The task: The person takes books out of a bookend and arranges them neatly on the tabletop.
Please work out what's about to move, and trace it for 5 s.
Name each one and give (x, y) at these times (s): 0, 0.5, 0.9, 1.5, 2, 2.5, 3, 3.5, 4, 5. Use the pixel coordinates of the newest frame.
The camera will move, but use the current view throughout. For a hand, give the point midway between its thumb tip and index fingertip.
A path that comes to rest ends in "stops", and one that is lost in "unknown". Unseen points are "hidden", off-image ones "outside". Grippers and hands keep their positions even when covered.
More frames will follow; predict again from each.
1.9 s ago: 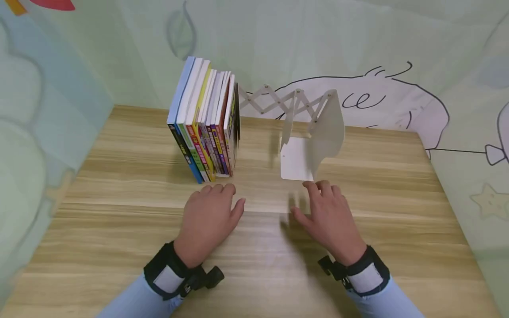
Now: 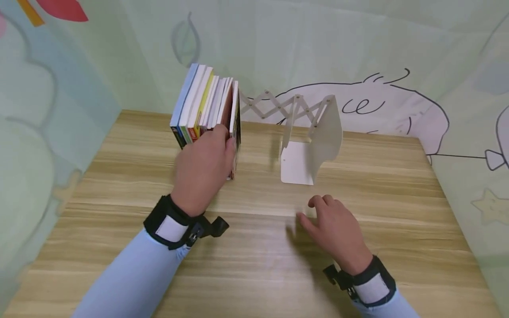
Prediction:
cream book with blue and yellow title: (234, 130) (236, 130) (233, 132) (225, 140) (263, 165) (278, 186) (283, 182) (296, 179) (350, 152) (397, 153)
left hand: (220, 141) (225, 147) (220, 145) (200, 147) (218, 153) (234, 163) (243, 161) (246, 164) (246, 167) (254, 178)
right hand: (296, 210) (296, 211) (296, 211) (293, 211) (292, 202) (288, 204) (295, 204) (309, 203) (351, 182) (399, 176)

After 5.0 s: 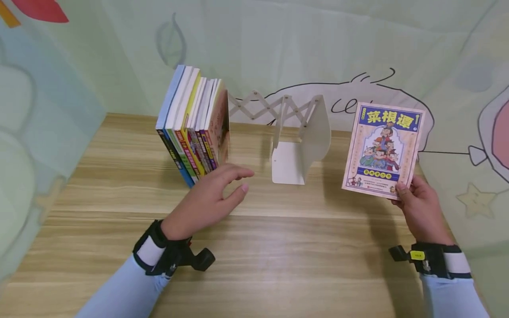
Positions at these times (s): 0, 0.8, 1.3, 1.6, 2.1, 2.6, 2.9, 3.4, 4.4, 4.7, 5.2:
cream book with blue and yellow title: (383, 151) (369, 160) (364, 163) (360, 164) (358, 166) stops
left hand: (243, 179) (240, 185) (239, 188) (240, 189) (238, 188) (235, 190) (224, 177) (203, 144) (207, 139) (204, 145) (204, 147)
right hand: (386, 174) (375, 177) (373, 177) (372, 177) (371, 182) (368, 183) (370, 182) (375, 182) (373, 178) stops

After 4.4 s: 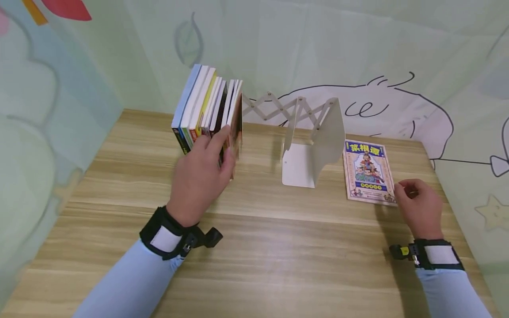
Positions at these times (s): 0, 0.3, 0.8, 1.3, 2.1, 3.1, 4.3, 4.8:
pink Journey to the West book: (234, 128) (232, 128) (233, 131) (231, 136) (220, 143) (239, 166) (282, 201) (301, 191)
left hand: (220, 139) (217, 145) (217, 147) (216, 148) (200, 146) (202, 158) (251, 180) (261, 182)
right hand: (386, 184) (386, 182) (383, 182) (381, 182) (378, 180) (347, 181) (298, 216) (315, 211)

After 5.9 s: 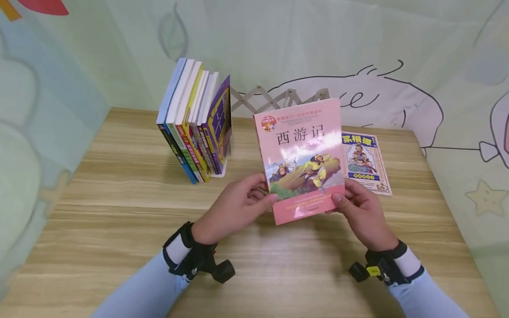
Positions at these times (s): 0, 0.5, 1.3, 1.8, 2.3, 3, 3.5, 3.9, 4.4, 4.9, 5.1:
cream book with blue and yellow title: (363, 163) (363, 163) (363, 163) (358, 161) (351, 160) stops
pink Journey to the West book: (303, 162) (397, 138) (425, 170) (410, 168) (402, 169) stops
purple and yellow book: (217, 124) (217, 124) (217, 124) (217, 124) (217, 124) (217, 124) (217, 124) (217, 124) (220, 125) (222, 129) (225, 131)
left hand: (268, 186) (258, 185) (260, 193) (261, 195) (260, 196) (255, 194) (218, 149) (212, 138) (210, 143) (207, 145) (212, 149)
right hand: (323, 185) (411, 164) (442, 190) (428, 185) (418, 183) (415, 180) (403, 179) (397, 184) (397, 185) stops

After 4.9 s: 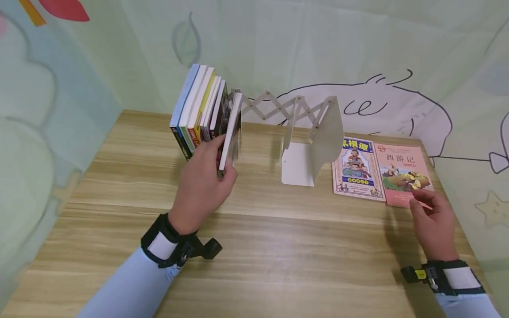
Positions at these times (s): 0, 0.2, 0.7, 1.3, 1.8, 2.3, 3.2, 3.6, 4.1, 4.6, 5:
purple and yellow book: (232, 133) (235, 135) (231, 140) (231, 162) (266, 179) (285, 197) (322, 187) (334, 189) (352, 204) (359, 230) (365, 239)
left hand: (217, 148) (222, 152) (216, 157) (202, 151) (227, 160) (247, 174) (260, 185) (278, 211) (284, 213) (271, 201) (264, 193)
right hand: (402, 193) (400, 193) (400, 192) (394, 189) (355, 196) (304, 209) (325, 209) (335, 210) (355, 223) (367, 242) (375, 252)

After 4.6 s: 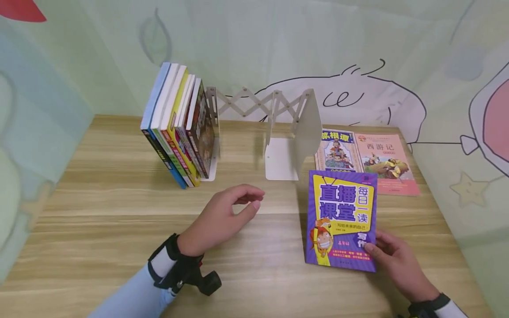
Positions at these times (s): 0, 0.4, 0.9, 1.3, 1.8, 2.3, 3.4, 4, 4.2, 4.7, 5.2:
purple and yellow book: (341, 220) (348, 229) stops
dark red Sherlock Holmes book: (200, 128) (200, 128) (200, 128) (200, 128) (200, 128) (200, 128) (200, 128) (203, 127) (205, 129) (204, 137) (203, 164)
left hand: (253, 198) (245, 190) (244, 191) (242, 191) (238, 189) (232, 187) (187, 142) (190, 151) (191, 147) (189, 145) (169, 149)
right hand: (352, 231) (360, 241) (362, 243) (364, 241) (368, 232) (351, 206) (306, 189) (308, 191) stops

